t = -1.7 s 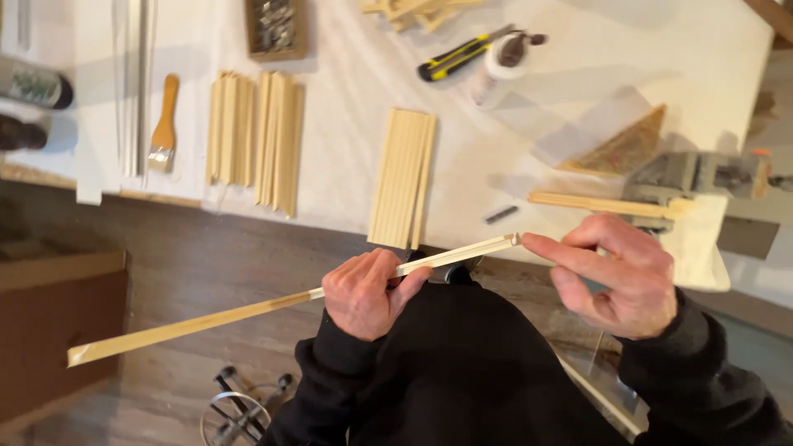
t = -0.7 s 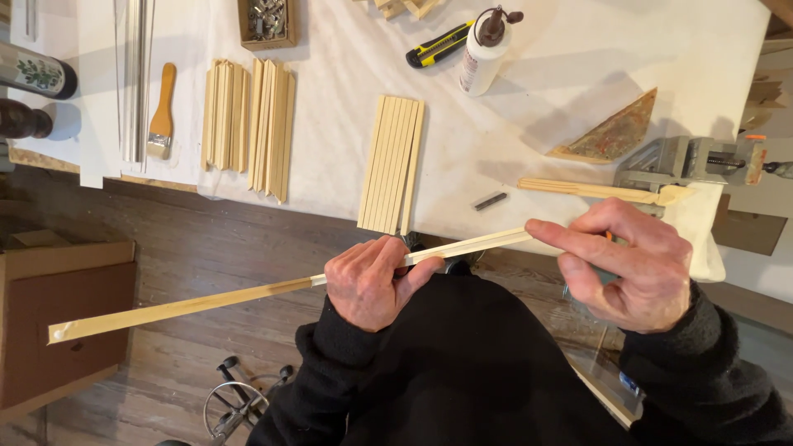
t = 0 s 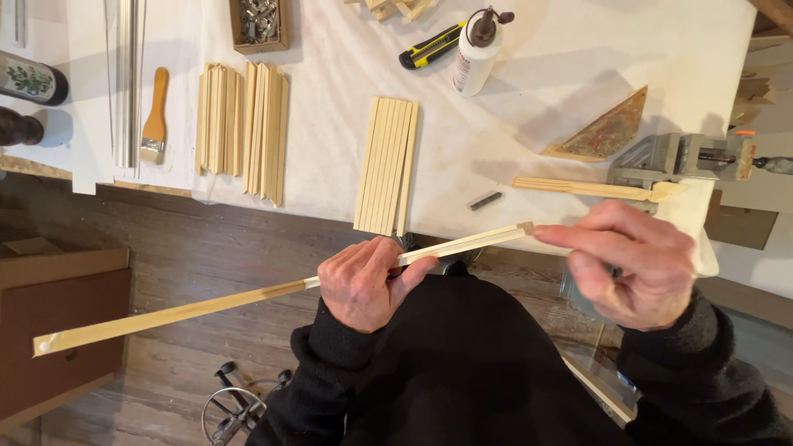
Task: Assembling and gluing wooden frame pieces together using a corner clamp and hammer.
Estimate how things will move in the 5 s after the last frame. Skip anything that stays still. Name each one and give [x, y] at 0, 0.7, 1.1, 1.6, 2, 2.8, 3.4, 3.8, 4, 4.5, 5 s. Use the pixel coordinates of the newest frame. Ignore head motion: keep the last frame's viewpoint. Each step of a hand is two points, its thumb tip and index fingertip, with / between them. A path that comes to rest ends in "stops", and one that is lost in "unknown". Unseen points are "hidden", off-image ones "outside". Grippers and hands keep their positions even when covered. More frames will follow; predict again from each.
L-shaped wooden frame piece: [305, 284] [303, 284] [302, 285] [305, 282] [305, 282] [304, 287] [315, 333] [347, 354] [337, 304] [323, 281] [309, 295]
left hand: [434, 257]/[389, 274] [435, 258]/[387, 274] [434, 258]/[387, 275] [434, 258]/[387, 275] [431, 256]/[386, 271] [434, 257]/[389, 272] [207, 334]/[259, 337] [168, 374]/[248, 380] [164, 312]/[242, 257] [427, 262]/[446, 200] [417, 279]/[450, 229]
right hand: [571, 246]/[551, 230] [565, 241]/[541, 217] [567, 239]/[542, 214] [567, 243]/[541, 219] [579, 246]/[550, 219] [583, 238]/[561, 215] [500, 210]/[504, 156] [453, 196]/[441, 148] [462, 195]/[460, 138] [455, 221]/[494, 153] [528, 257]/[517, 235]

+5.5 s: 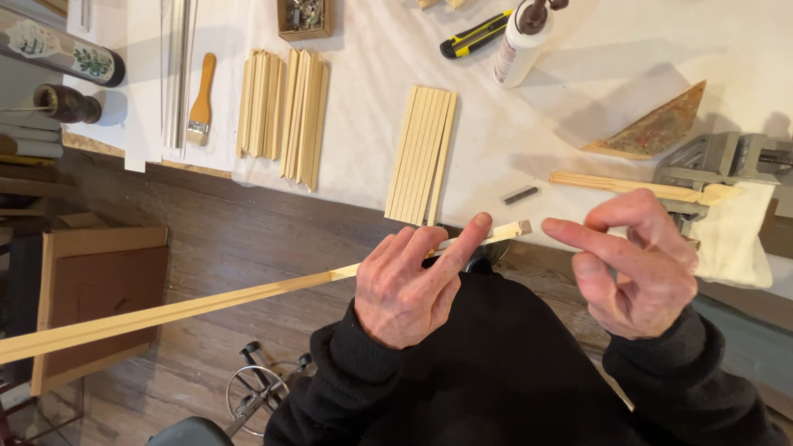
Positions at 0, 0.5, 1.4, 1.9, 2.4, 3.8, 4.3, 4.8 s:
L-shaped wooden frame piece: [332, 275] [330, 276] [331, 273] [324, 275] [400, 184] [749, 77] stops
L-shaped wooden frame piece: [389, 211] [389, 211] [389, 211] [389, 211] [389, 211] [397, 204] [356, 177] [207, 238]
white glue bottle with brown cap: [522, 45] [522, 45] [522, 45] [522, 45] [522, 45] [522, 45] [522, 45] [506, 65]
left hand: [444, 267]/[484, 215] [444, 270]/[485, 215] [446, 266]/[485, 214] [439, 266]/[477, 214] [511, 283]/[545, 267] [407, 158]/[396, 154] [364, 173]/[358, 164] [244, 201]/[249, 196]
right hand: [577, 244]/[560, 222] [565, 244]/[546, 222] [553, 253]/[538, 227] [576, 235]/[562, 212] [554, 212]/[534, 166] [769, 107]/outside [585, 64]/[533, 98] [545, 56]/[496, 49]

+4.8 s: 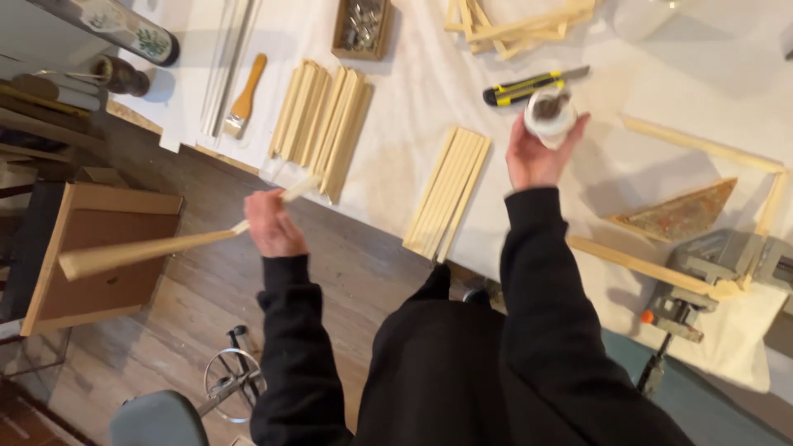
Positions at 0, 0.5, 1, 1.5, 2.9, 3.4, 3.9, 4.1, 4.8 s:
L-shaped wooden frame piece: [238, 229] [339, 256] [368, 273] [369, 275] [363, 269] [430, 247] [433, 248] stops
white glue bottle with brown cap: [550, 118] [787, 143] outside outside outside [543, 100] [487, 105] [486, 104] [490, 98]
left hand: [278, 200]/[283, 196] [459, 234]/[442, 225] [506, 263]/[483, 259] [513, 278]/[490, 269] [507, 270]/[487, 258] [564, 245]/[541, 242] [541, 258]/[533, 260] stops
right hand: [589, 117]/[544, 100] outside outside outside/[783, 177] outside [609, 84]/[571, 55] [506, 92]/[495, 58] [507, 99]/[493, 62] [504, 91]/[484, 72]

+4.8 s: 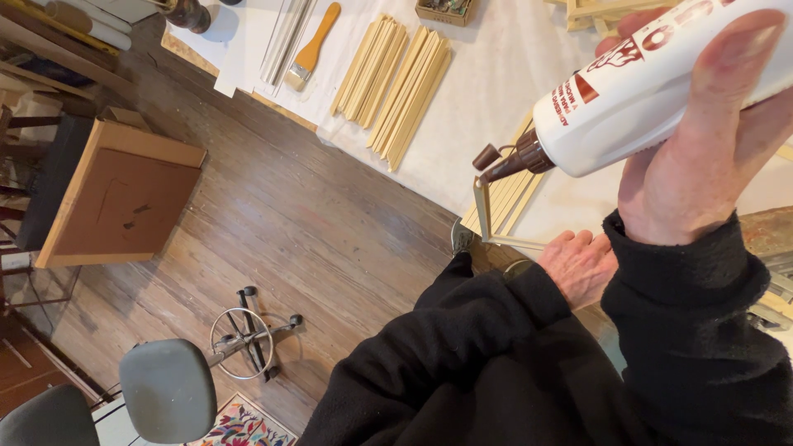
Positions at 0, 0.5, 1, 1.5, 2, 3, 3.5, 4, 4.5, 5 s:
L-shaped wooden frame piece: [487, 238] [385, 254] [320, 265] [340, 242] [411, 249] [409, 263] stops
white glue bottle with brown cap: [644, 92] [601, 54] [585, 40] [560, 41] stops
left hand: [600, 273]/[592, 271] [505, 247]/[486, 248] [427, 242]/[411, 236] [458, 231]/[445, 221] [546, 272]/[531, 257] [556, 286]/[538, 267] stops

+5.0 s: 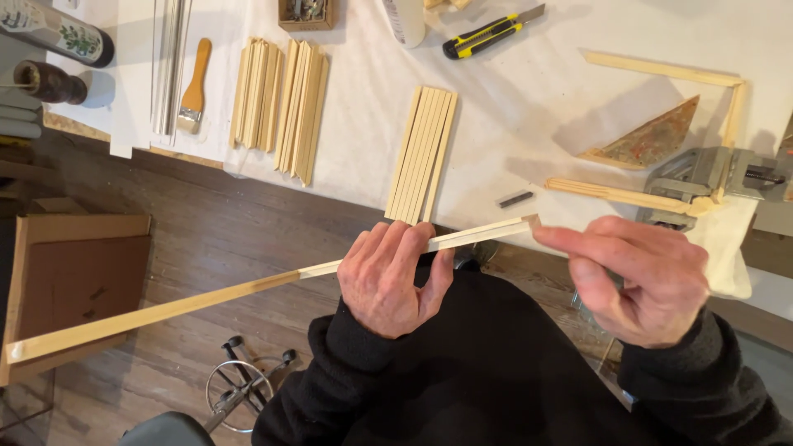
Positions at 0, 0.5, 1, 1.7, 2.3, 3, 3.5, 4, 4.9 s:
L-shaped wooden frame piece: [300, 273] [304, 275] [390, 307] [387, 268] [370, 267] [344, 263] [341, 263] stops
left hand: [447, 243]/[429, 233] [441, 242]/[425, 236] [256, 273]/[323, 283] [152, 215]/[202, 162] [480, 274]/[514, 227] [462, 270]/[504, 229] stops
right hand: [582, 240]/[557, 218] [618, 239]/[592, 222] [532, 204]/[524, 140] [540, 208]/[580, 125] [503, 268]/[573, 181] [607, 268]/[595, 242] [607, 278]/[587, 248] [585, 273]/[571, 244] [593, 257]/[571, 238]

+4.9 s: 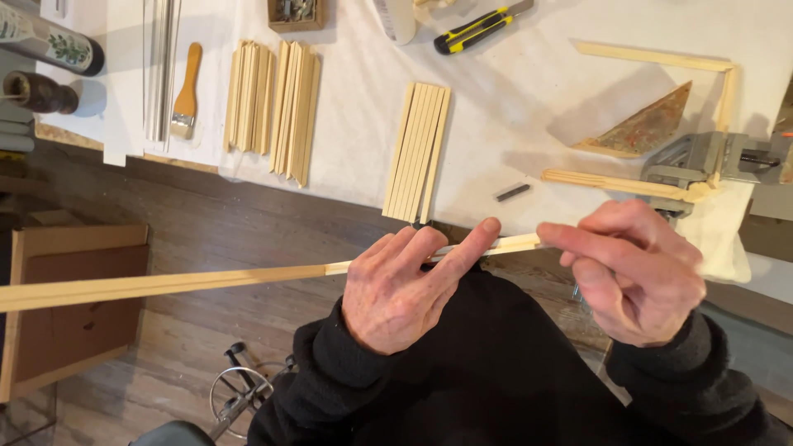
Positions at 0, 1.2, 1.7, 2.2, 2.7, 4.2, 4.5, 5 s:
L-shaped wooden frame piece: [326, 269] [329, 266] [330, 266] [333, 268] [496, 264] [501, 154] [524, 153] [524, 153]
left hand: [456, 267]/[494, 219] [456, 267]/[493, 214] [457, 267]/[494, 217] [458, 268]/[498, 219] [523, 278]/[549, 234] [502, 111]/[485, 79] [483, 135]/[457, 100] [468, 224]/[461, 190]
right hand: [586, 245]/[562, 227] [592, 257]/[569, 234] [590, 253]/[570, 231] [614, 238]/[587, 221] [592, 249]/[639, 192] [660, 264]/[640, 242] [655, 261]/[641, 239] [593, 304]/[571, 307]

